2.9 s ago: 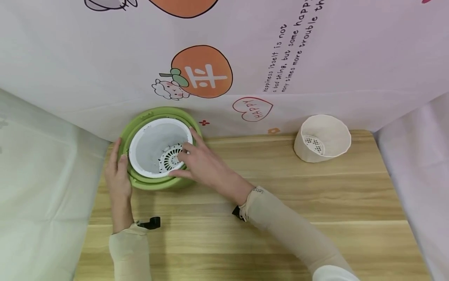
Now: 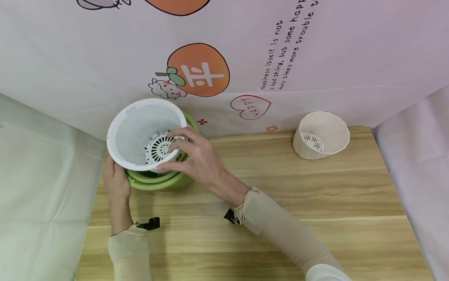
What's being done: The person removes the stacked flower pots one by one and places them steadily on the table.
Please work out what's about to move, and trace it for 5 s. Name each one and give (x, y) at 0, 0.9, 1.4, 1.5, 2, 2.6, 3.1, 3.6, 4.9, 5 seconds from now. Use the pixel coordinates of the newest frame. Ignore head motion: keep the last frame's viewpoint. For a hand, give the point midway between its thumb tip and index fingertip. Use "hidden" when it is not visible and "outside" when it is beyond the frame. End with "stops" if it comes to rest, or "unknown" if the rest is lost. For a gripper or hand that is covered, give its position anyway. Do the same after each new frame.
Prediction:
white plastic flower pot: (148, 136) (143, 126) (148, 120) (151, 118) (160, 119) (171, 116) (181, 113) (188, 112) (209, 112) (211, 113)
right hand: (170, 163) (169, 156) (175, 152) (177, 151) (184, 151) (193, 147) (201, 143) (208, 141) (226, 140) (229, 140)

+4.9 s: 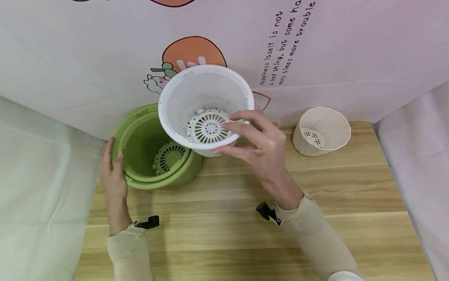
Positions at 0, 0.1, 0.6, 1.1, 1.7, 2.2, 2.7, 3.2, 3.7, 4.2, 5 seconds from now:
white plastic flower pot: (206, 109) (209, 110) (218, 110) (226, 111) (234, 113) (241, 116) (246, 119) (252, 122) (259, 124) (264, 127) (270, 130)
right hand: (225, 138) (227, 137) (235, 136) (242, 137) (250, 141) (256, 141) (258, 144) (265, 147) (270, 150) (274, 152) (280, 153)

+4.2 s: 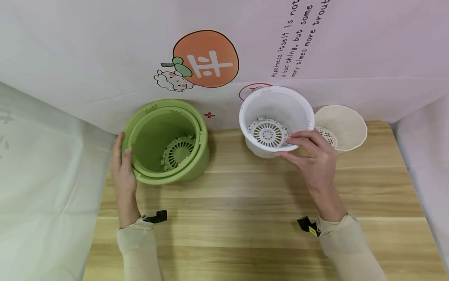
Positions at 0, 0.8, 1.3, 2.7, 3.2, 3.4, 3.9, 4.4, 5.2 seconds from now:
white plastic flower pot: (276, 122) (281, 124) (283, 127) stops

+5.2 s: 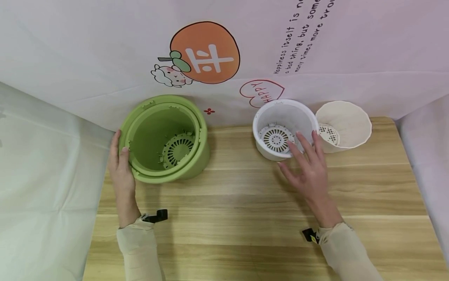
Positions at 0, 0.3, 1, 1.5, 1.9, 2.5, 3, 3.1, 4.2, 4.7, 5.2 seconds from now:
right hand: (289, 153) (285, 152) (270, 151) (252, 149) (243, 148) (228, 146) (219, 145) (216, 146) (198, 150) (189, 153) (186, 156)

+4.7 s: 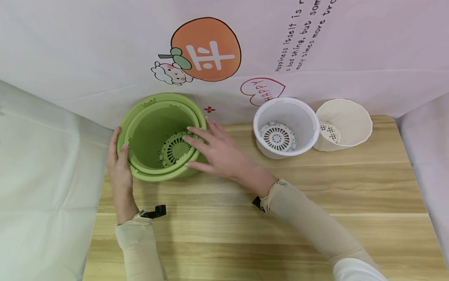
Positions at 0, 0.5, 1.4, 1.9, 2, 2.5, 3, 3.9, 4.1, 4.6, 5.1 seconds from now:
right hand: (190, 151) (187, 154) (187, 158) (187, 158) (187, 157) (187, 158) (186, 158) (189, 160) (190, 161) (189, 161) (187, 163)

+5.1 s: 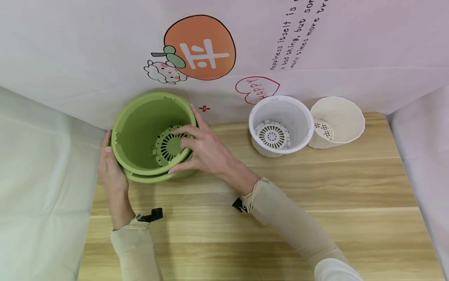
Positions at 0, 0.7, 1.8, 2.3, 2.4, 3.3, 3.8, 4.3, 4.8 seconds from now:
smaller green plastic flower pot: (154, 133) (142, 128) (122, 118) (110, 113) (110, 112) (148, 93) (173, 93) (189, 93) (204, 96)
right hand: (182, 163) (171, 162) (153, 155) (147, 155) (148, 155) (184, 140) (206, 137) (222, 136) (237, 137)

